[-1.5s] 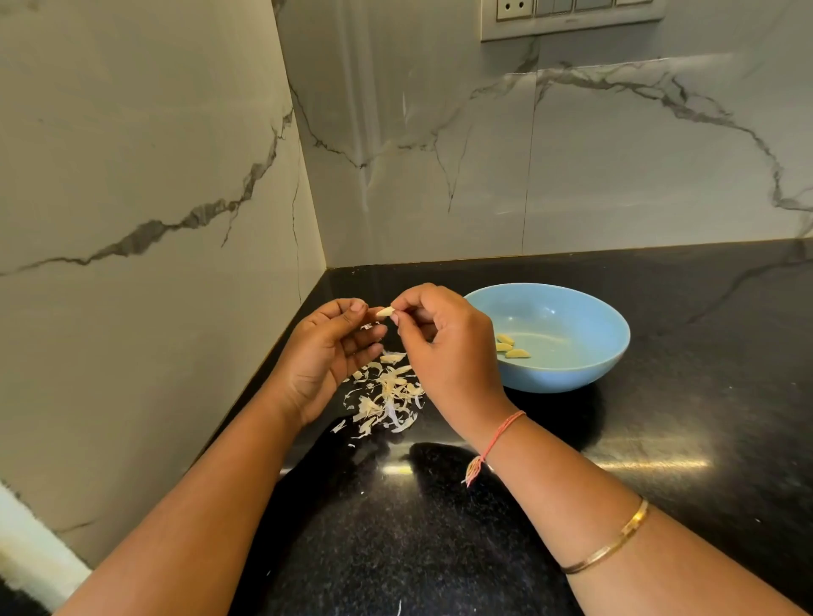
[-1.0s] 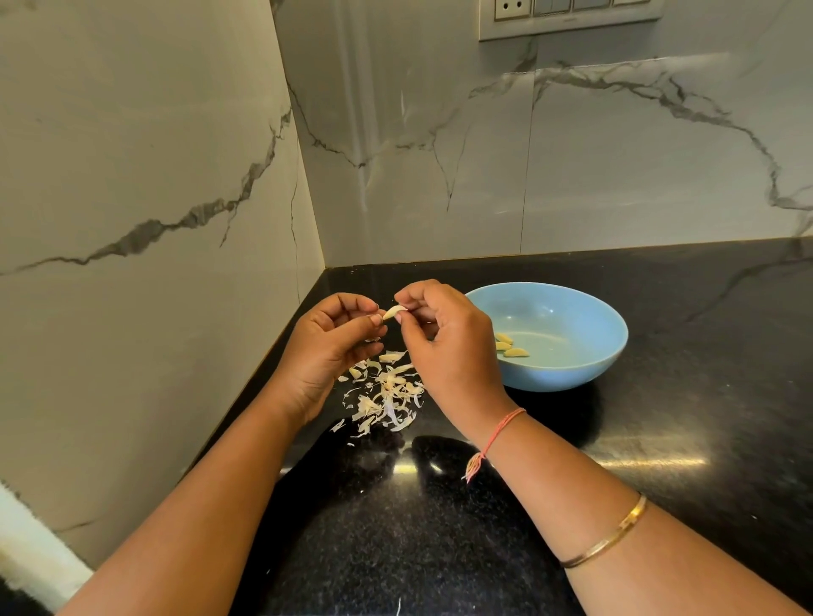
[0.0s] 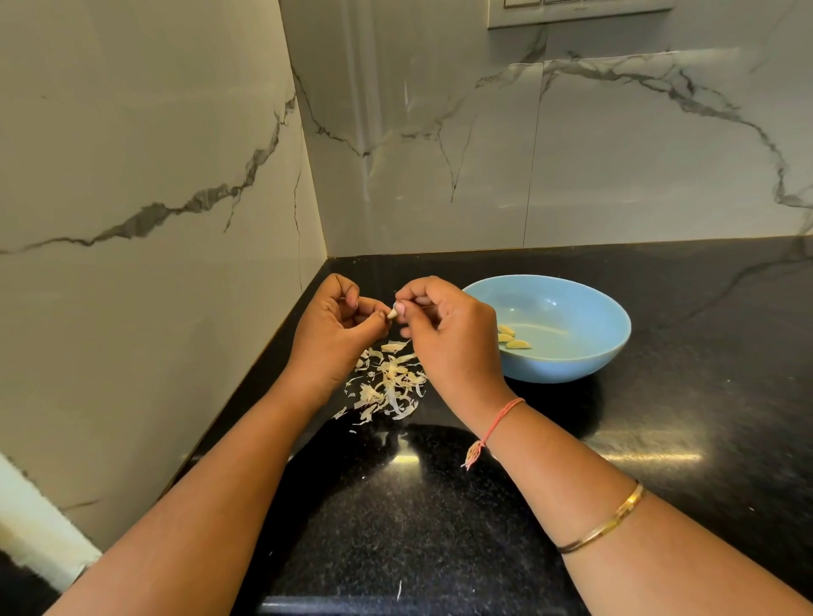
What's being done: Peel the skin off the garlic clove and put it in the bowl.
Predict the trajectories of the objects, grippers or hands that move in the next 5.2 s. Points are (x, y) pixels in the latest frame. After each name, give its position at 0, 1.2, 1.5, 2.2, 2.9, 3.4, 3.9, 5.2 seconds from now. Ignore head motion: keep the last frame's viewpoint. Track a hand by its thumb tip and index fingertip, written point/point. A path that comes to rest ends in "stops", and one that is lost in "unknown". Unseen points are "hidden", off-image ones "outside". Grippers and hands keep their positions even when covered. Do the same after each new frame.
small pale garlic clove: (393, 314) (397, 302) (391, 298) (394, 308) (382, 300) (393, 302) stops
left hand: (383, 312)/(361, 304) (388, 309)/(388, 300) (382, 305)/(386, 288) (385, 312)/(390, 297) (379, 304)/(387, 287) (388, 310)/(396, 281) (384, 310)/(384, 273) (386, 311)/(379, 281)
right hand: (403, 299)/(396, 296) (410, 285)/(395, 300) (414, 281)/(398, 317) (402, 293)/(403, 315) (390, 300)/(397, 303) (391, 312)/(396, 303) (403, 287)/(395, 298) (397, 296)/(390, 299)

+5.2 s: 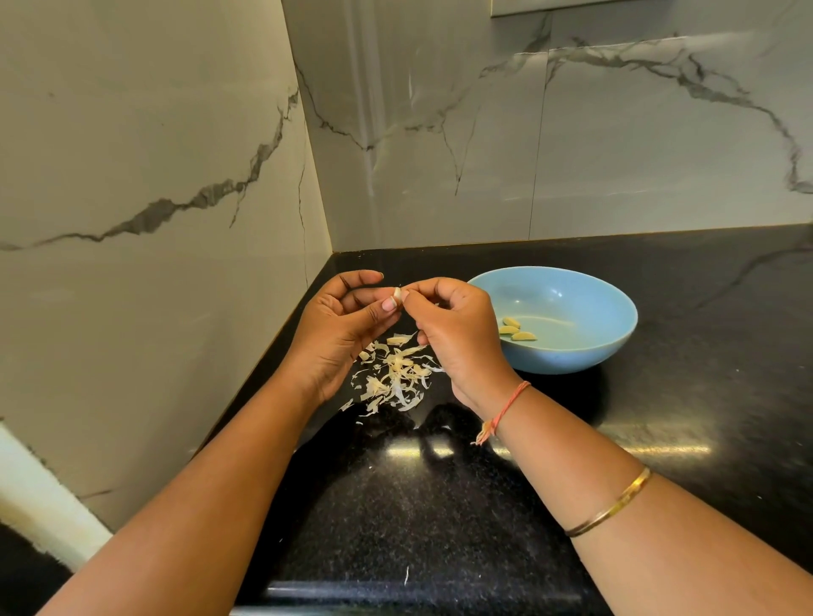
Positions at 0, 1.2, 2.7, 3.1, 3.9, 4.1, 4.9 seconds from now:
small pale garlic clove: (398, 296) (397, 295) (377, 288) (375, 289) (394, 299) stops
left hand: (391, 304)/(384, 274) (386, 301)/(380, 280) (370, 286)/(372, 272) (365, 285)/(371, 276) (387, 290)/(402, 292) (392, 301)/(402, 297) (385, 298)/(398, 298)
right hand: (402, 288)/(395, 291) (404, 289)/(396, 291) (384, 314)/(386, 316) (392, 312)/(390, 312) (408, 287)/(411, 307) (407, 292)/(410, 307) (398, 298)/(397, 301)

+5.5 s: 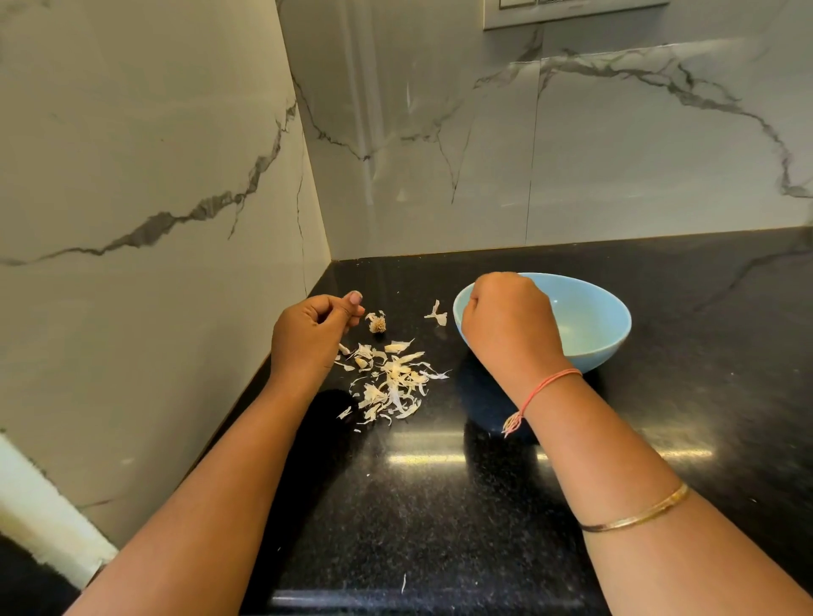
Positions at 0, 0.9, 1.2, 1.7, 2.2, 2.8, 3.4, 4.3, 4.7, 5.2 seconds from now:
small pale garlic clove: (454, 325) (557, 349) stops
small pale garlic clove: hidden hidden hidden (391, 331) (384, 326) (386, 324) (384, 321) (390, 324) (390, 323) (381, 311)
left hand: (355, 291)/(362, 305) (363, 349)/(384, 339) (380, 342)/(391, 327) (376, 328)/(384, 323) (373, 320)/(382, 319) (373, 321)/(388, 319) (368, 308)/(385, 309) (382, 326)/(387, 322) (383, 327)/(389, 323) (374, 315)/(382, 313)
right hand: (473, 291)/(474, 283) (409, 365)/(389, 363) (399, 338)/(389, 328) (394, 332)/(386, 316) (394, 325)/(387, 314) (388, 320)/(385, 316) (398, 311)/(393, 311) (396, 314)/(390, 318) (401, 310)/(389, 319) (401, 308)/(387, 319)

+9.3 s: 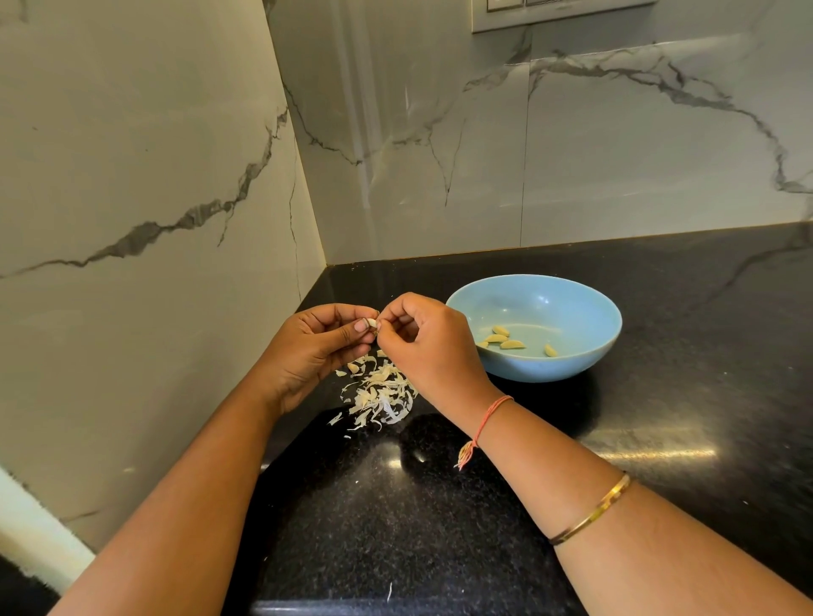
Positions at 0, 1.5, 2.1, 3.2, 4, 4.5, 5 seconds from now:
small pale garlic clove: (372, 324) (370, 318) (375, 321) (372, 318) (372, 312) (362, 303) (375, 317)
left hand: (365, 330)/(380, 315) (361, 325)/(369, 309) (368, 332)/(381, 319) (371, 329)/(378, 319) (366, 323)/(377, 311) (357, 311)/(367, 301) (369, 325)/(379, 313)
right hand: (381, 320)/(380, 323) (374, 318)/(377, 314) (381, 313)/(377, 309) (383, 310)/(381, 303) (372, 325)/(378, 334) (376, 321)/(387, 339) (383, 309)/(382, 316)

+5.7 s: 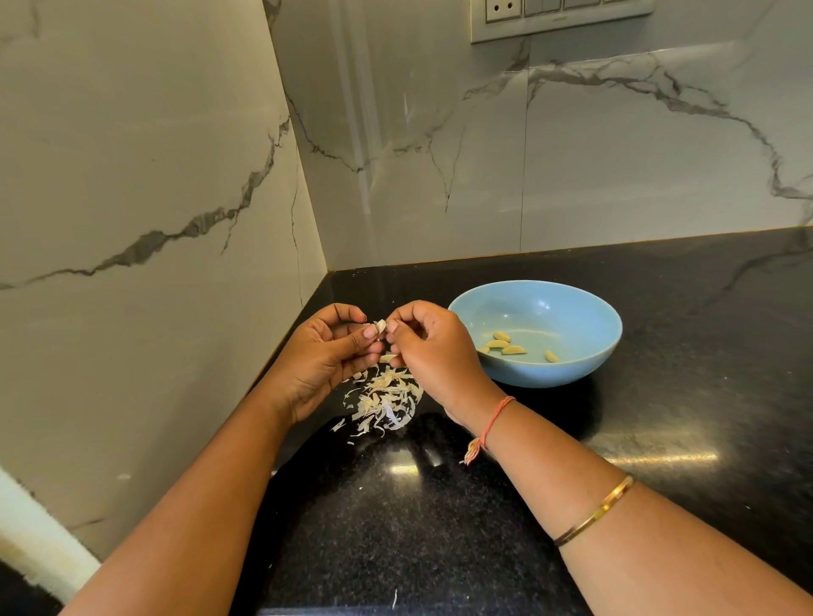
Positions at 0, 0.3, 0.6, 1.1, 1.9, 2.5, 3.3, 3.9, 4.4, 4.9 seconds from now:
left hand: (374, 334)/(371, 318) (377, 335)/(371, 321) (376, 337)/(370, 323) (375, 334)/(369, 321) (380, 337)/(370, 326) (373, 330)/(369, 316) (369, 322)/(380, 315) (379, 334)/(384, 332) stops

